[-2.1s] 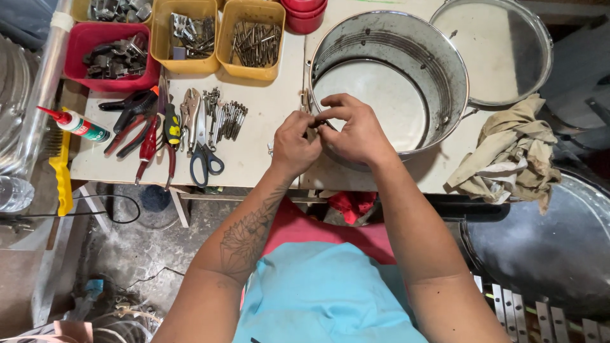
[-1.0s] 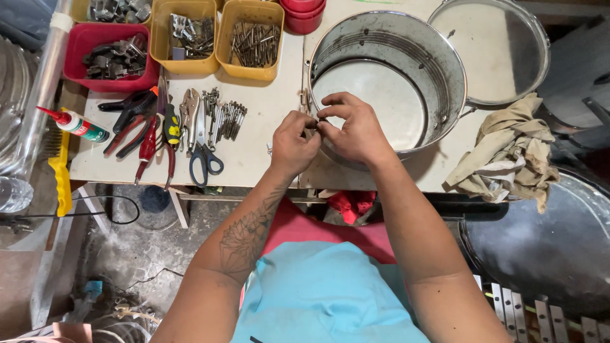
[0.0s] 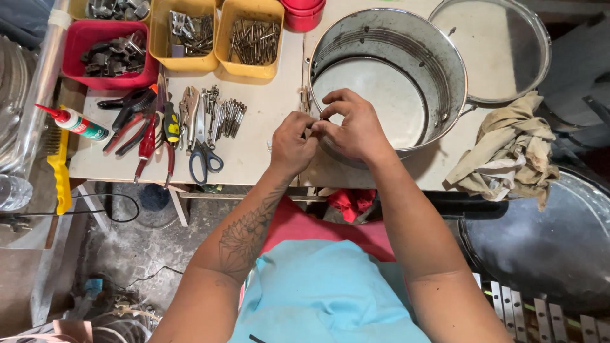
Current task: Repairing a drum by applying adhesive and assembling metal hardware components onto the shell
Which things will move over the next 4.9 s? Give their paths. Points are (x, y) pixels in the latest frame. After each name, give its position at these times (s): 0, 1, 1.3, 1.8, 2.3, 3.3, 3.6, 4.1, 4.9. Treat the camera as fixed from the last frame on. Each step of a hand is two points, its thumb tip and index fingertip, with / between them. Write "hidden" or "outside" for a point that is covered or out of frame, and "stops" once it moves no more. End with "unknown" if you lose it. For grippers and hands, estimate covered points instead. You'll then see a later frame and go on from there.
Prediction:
metal drum shell: (388, 85) (388, 85) (388, 85) (388, 85) (390, 86) (406, 108) (408, 108) (406, 102) (398, 95)
metal tension rod: (312, 128) (315, 136) (312, 139) (310, 143) (324, 139) (347, 98) (347, 98) (355, 99) (315, 140)
left hand: (317, 129)/(319, 126) (284, 131)/(284, 125) (285, 135)/(285, 130) (295, 145)/(292, 136) (316, 144)/(313, 131) (305, 126)/(307, 113) (303, 125)/(306, 113) (312, 128)/(313, 116) (318, 162)/(319, 146)
right hand: (317, 125)/(322, 117) (319, 126)/(316, 120) (317, 126)/(314, 120) (314, 127)/(314, 119) (333, 106)/(340, 100) (388, 145)/(377, 139) (386, 147)/(375, 141) (389, 139)/(382, 131) (329, 133)/(326, 126)

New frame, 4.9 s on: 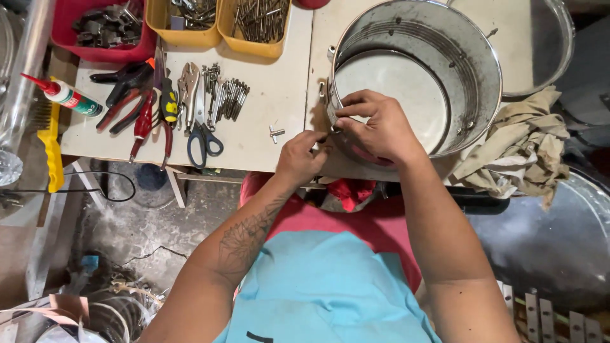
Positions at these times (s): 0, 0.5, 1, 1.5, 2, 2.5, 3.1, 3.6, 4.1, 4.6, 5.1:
metal drum shell: (416, 84) (414, 80) (401, 71) stops
metal tension rod: hidden hidden hidden hidden hidden (295, 110) (343, 104) (339, 106) (339, 110) (334, 116) (333, 116)
left hand: (324, 150)/(326, 134) (315, 153)/(314, 141) (238, 106)/(238, 102) (248, 100)/(248, 105) (258, 105)/(258, 108) (305, 115)/(302, 96) (338, 110)/(343, 95) (334, 119)/(338, 91) (334, 120)/(335, 115) (340, 117)/(337, 119) (341, 115)/(336, 118)
right hand: (340, 121)/(337, 113) (331, 133)/(353, 99) (368, 145)/(368, 108) (428, 107)/(416, 92) (340, 114)/(345, 82) (379, 124)/(361, 100) (343, 104)/(342, 88) (340, 107)/(340, 98) (340, 108)/(342, 100) (336, 110)/(342, 103) (336, 114)/(341, 99)

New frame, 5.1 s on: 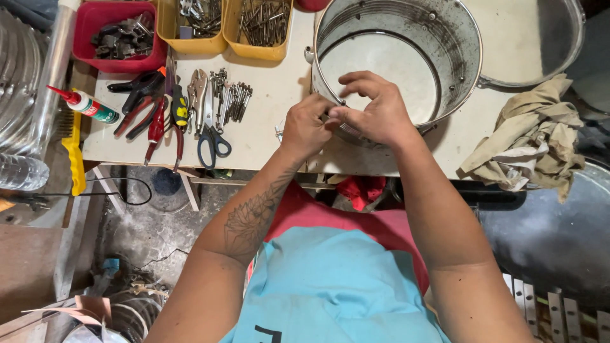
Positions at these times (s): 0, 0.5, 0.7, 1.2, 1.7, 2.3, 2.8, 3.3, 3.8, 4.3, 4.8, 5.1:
left hand: (340, 111)/(335, 114) (333, 119)/(335, 116) stops

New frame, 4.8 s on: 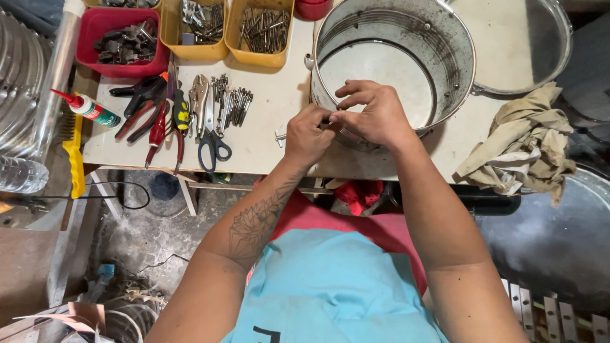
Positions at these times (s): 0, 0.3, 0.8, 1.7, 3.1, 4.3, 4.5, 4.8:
right hand: (333, 116)/(337, 107) (338, 118)/(330, 109) (334, 119)/(331, 108) (336, 111)/(343, 109) (330, 113)/(350, 110) (329, 113)/(343, 111) (329, 114)/(350, 113) (329, 113)/(343, 111)

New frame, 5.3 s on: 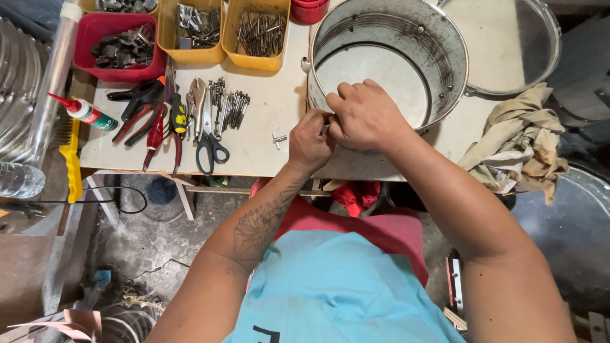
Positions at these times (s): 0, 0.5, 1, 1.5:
left hand: (332, 124)/(332, 127) (336, 118)/(333, 124) (332, 126)/(333, 120) (254, 117)/(255, 108)
right hand: (326, 117)/(340, 110) (328, 111)/(347, 116) (354, 84)/(363, 97) (339, 130)/(350, 121)

